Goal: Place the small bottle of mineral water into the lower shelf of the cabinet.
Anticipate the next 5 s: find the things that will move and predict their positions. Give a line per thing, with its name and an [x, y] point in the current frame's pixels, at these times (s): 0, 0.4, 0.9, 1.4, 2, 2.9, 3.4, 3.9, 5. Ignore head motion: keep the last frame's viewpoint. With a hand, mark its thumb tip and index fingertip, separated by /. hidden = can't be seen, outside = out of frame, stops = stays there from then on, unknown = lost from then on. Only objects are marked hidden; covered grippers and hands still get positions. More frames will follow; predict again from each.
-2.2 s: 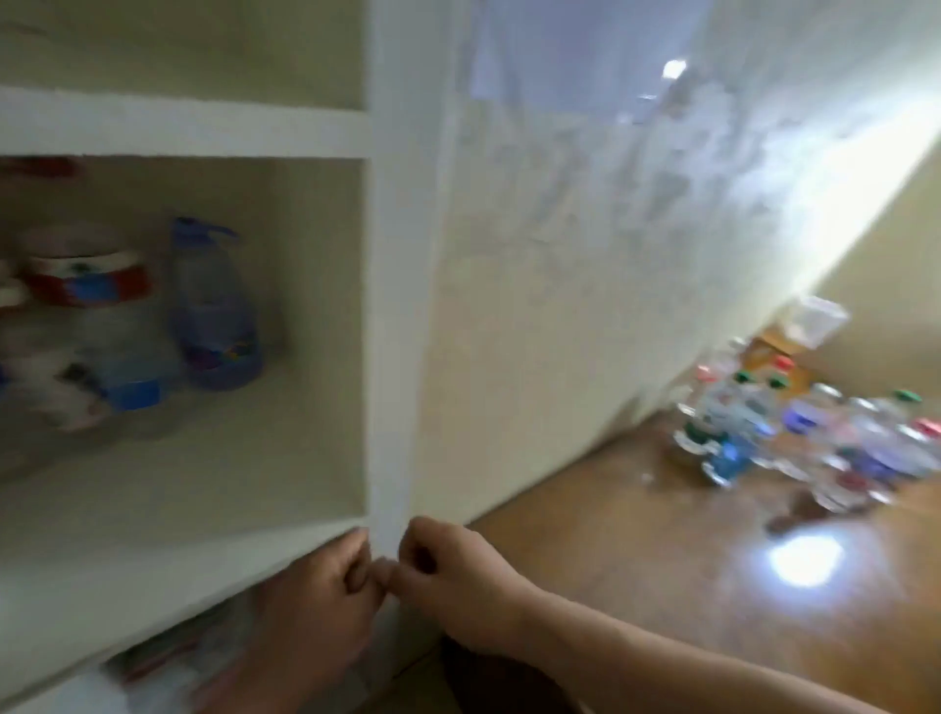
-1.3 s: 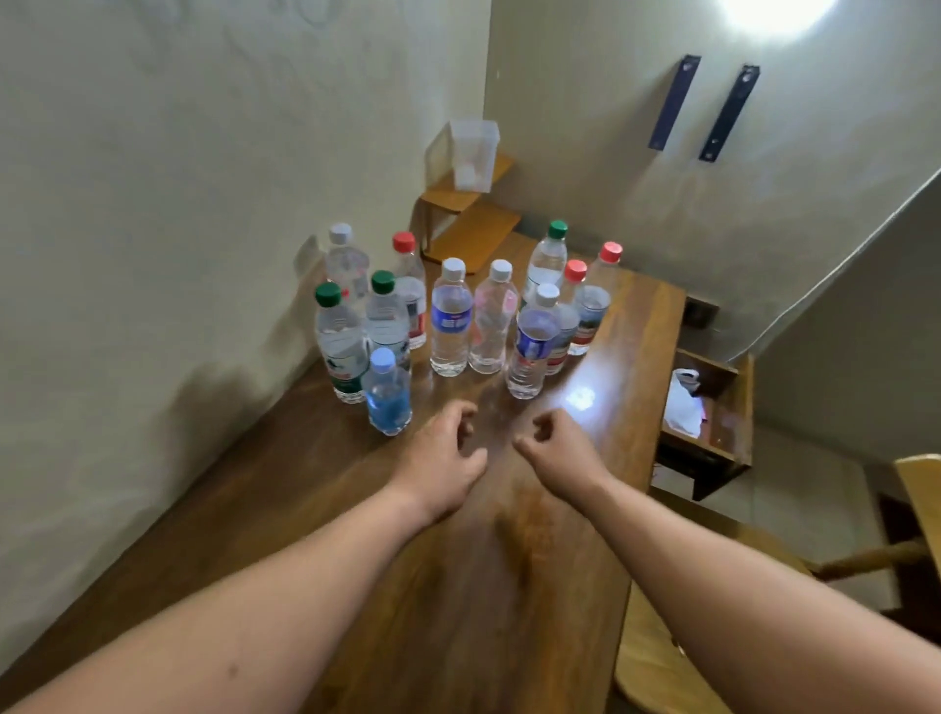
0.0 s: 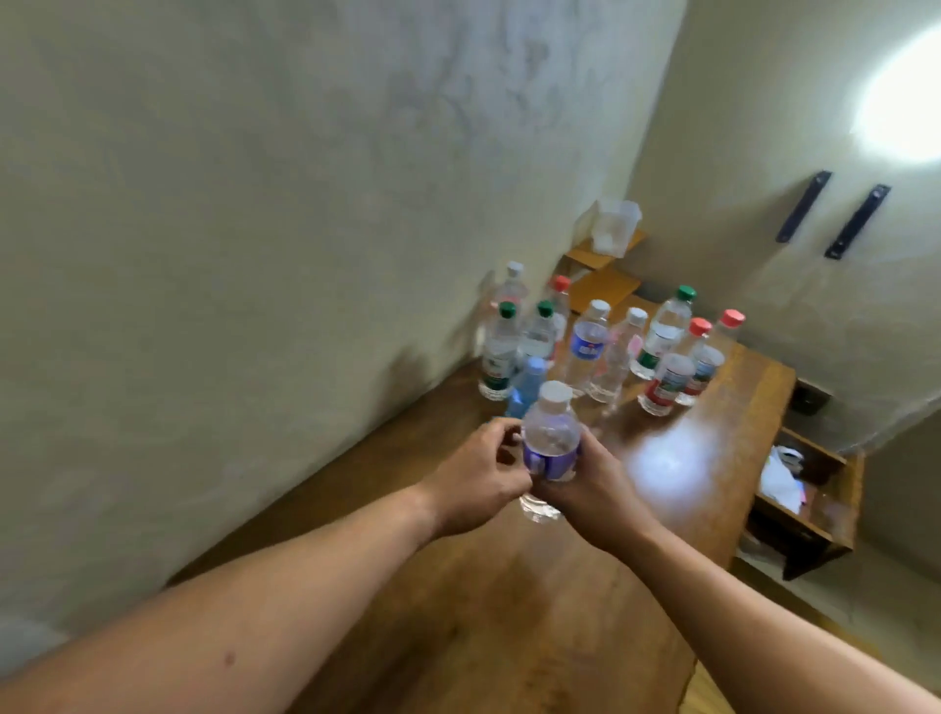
white-capped bottle with purple-blue label: [548, 450] [47, 544] outside outside outside outside stops
short blue bottle with light blue cap: [526, 387] [526, 387] [526, 387] [526, 387] [526, 387] [526, 387] [526, 387] [526, 387] [463, 440]
left hand: [529, 484]/[529, 437] [21, 646]/[33, 567] outside outside outside outside [153, 673]/[161, 664] [498, 492]/[492, 482] [459, 485]/[445, 412]
right hand: [518, 485]/[539, 432] outside outside outside outside outside [254, 668]/[258, 654] [532, 505]/[549, 495] [443, 462]/[466, 431]

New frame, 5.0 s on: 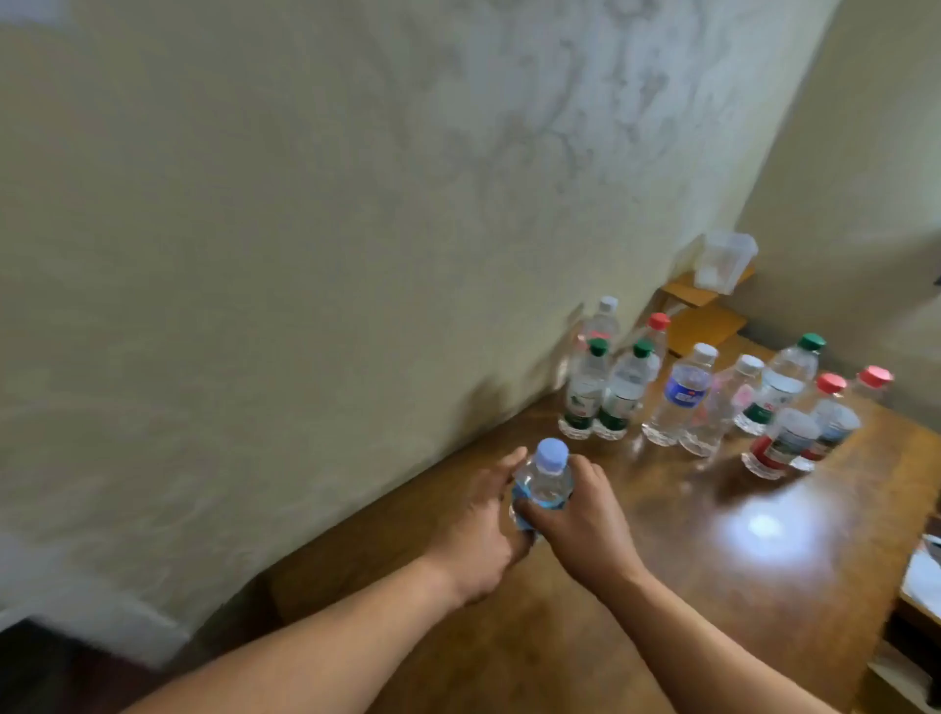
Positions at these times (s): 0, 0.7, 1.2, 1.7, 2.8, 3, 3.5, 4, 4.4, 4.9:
short blue bottle with light blue cap: [543, 487] outside outside outside outside stops
red-capped bottle with landscape label: [791, 428] [791, 428] [791, 428] [791, 428] [791, 428] [791, 428] [791, 428] [791, 428] [791, 419] [743, 472]
left hand: [535, 537]/[525, 454] outside outside outside outside outside [416, 588]/[415, 594] [735, 481]/[727, 454] [769, 454]/[762, 422] [754, 519]/[728, 462]
right hand: [519, 508]/[546, 477] outside outside outside outside outside [525, 653]/[541, 659] [765, 484]/[795, 475] [775, 418]/[812, 405] [728, 475]/[746, 447]

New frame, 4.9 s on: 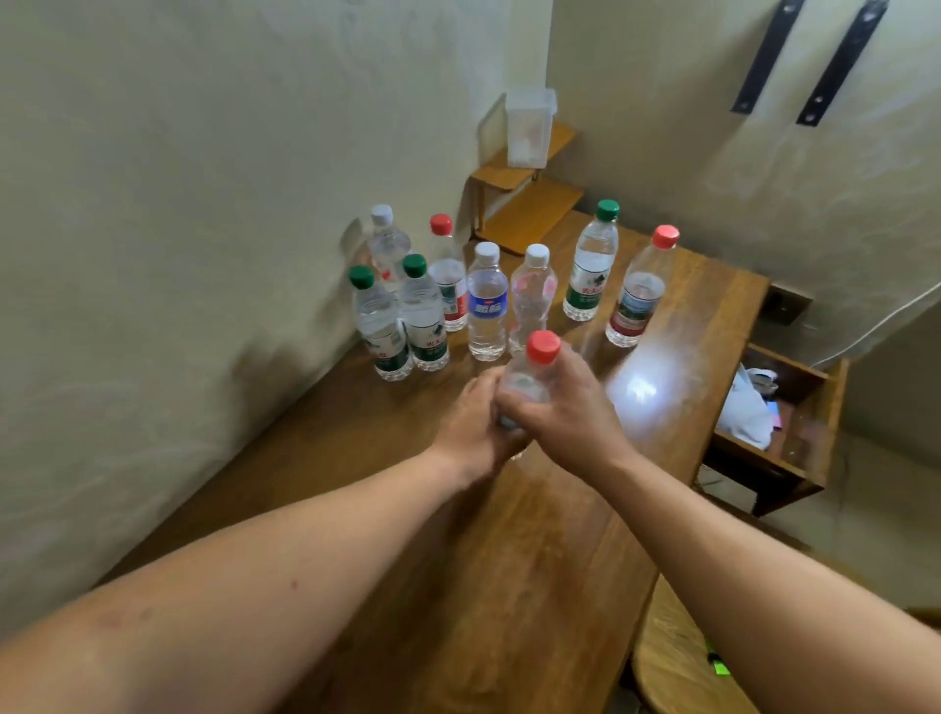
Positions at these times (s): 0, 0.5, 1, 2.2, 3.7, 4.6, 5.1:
red-capped bottle with landscape label: [528, 387] outside hidden outside hidden hidden outside
green-capped water bottle: [379, 325] [379, 325] hidden hidden [371, 322] [123, 507] outside
left hand: [541, 437]/[519, 377] outside unknown
right hand: [499, 402]/[521, 361] outside unknown

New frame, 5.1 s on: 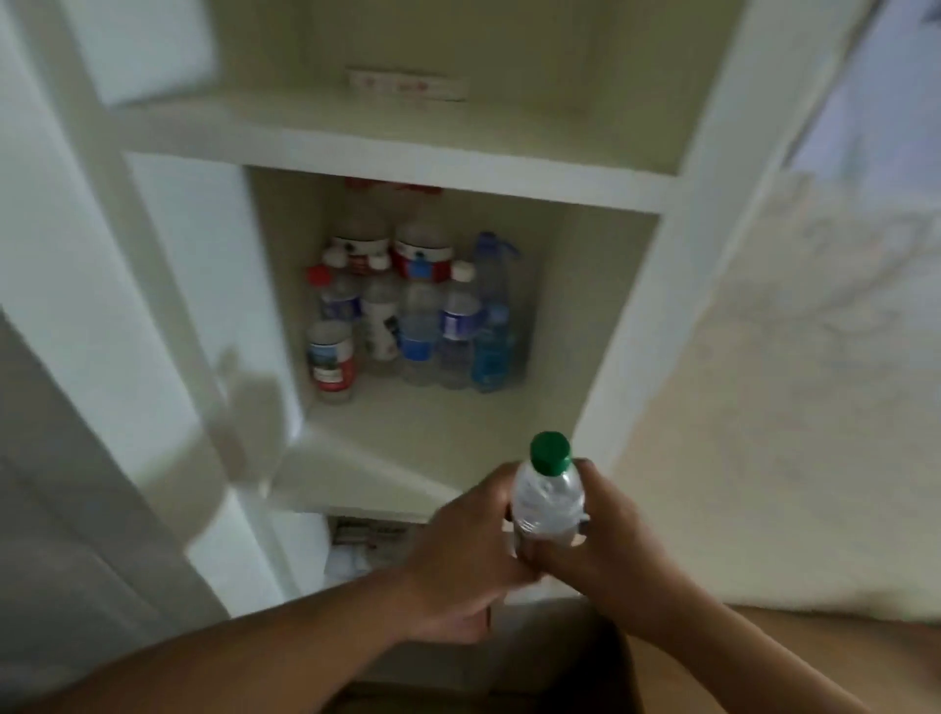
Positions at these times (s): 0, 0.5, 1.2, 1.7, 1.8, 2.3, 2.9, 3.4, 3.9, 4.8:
green-capped water bottle: [547, 504] [391, 360] [370, 323] [369, 333] stops
green-capped water bottle: outside outside outside outside outside outside outside outside outside [480, 456]
left hand: [557, 572]/[553, 473] [405, 416]/[396, 372] [369, 395]/[372, 391] [383, 420]/[383, 420] [414, 433]/[408, 441] outside outside outside outside [502, 501]/[481, 436]
right hand: [524, 559]/[543, 493] [362, 393]/[391, 357] [342, 352]/[382, 335] [407, 432]/[428, 421] [432, 438]/[446, 424] outside outside outside outside [443, 515]/[461, 471]

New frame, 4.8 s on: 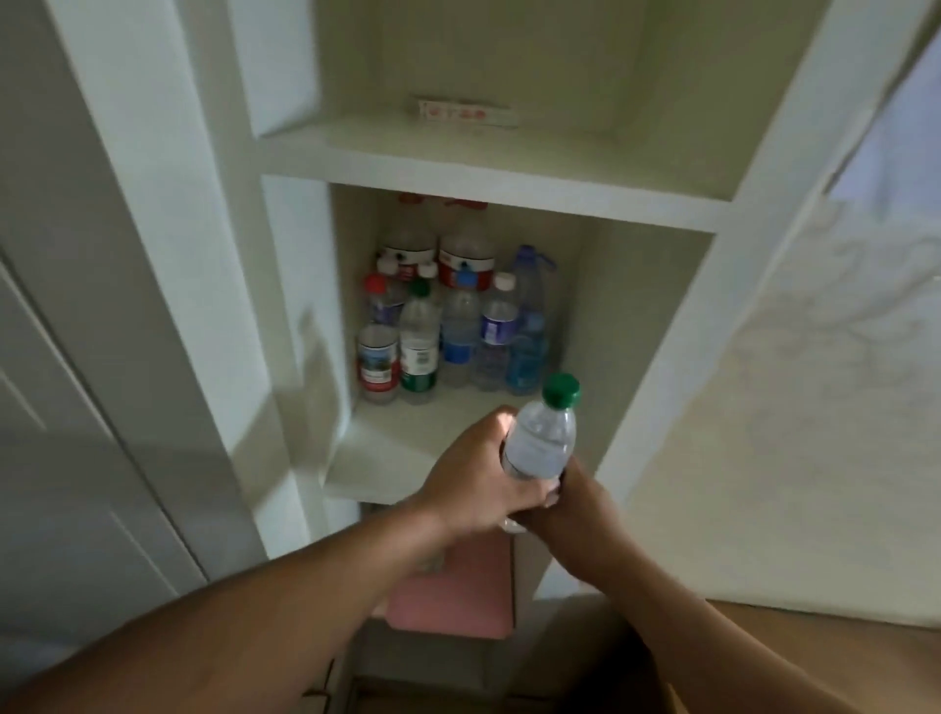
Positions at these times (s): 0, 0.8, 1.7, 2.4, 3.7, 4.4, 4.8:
green-capped water bottle: [537, 449] [459, 350] stops
white-capped clear bottle with pink label: hidden hidden hidden hidden outside outside [825, 607]
left hand: [561, 489]/[538, 431] [446, 407]/[438, 407] [450, 416]/[448, 412] [709, 607]/[684, 614] outside outside [826, 644]/[827, 617]
right hand: [501, 502]/[515, 463] [443, 408]/[468, 385] [452, 421]/[484, 388] [786, 686]/[810, 682] outside outside [797, 617]/[799, 567]

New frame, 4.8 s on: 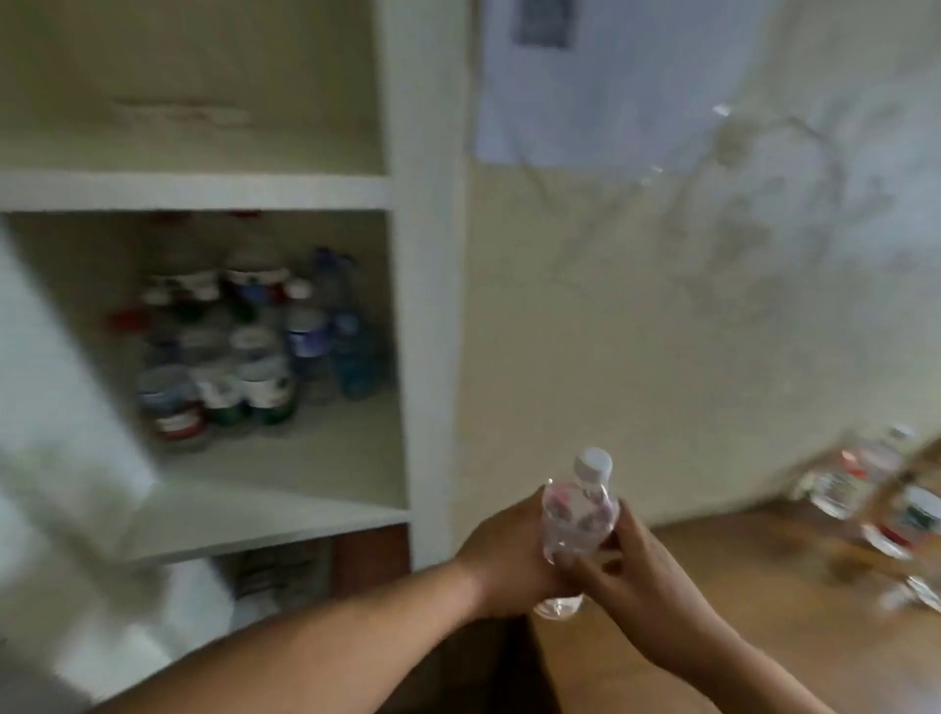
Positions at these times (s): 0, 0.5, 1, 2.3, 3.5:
white-capped clear bottle with pink label: [575, 530] [297, 415] [311, 379] [302, 365] hidden
left hand: [594, 560]/[597, 535] [326, 460]/[323, 427] [321, 425]/[306, 415] [324, 483]/[318, 491] outside
right hand: [556, 546]/[569, 499] [301, 504]/[319, 477] [328, 432]/[343, 437] [338, 495]/[347, 488] outside

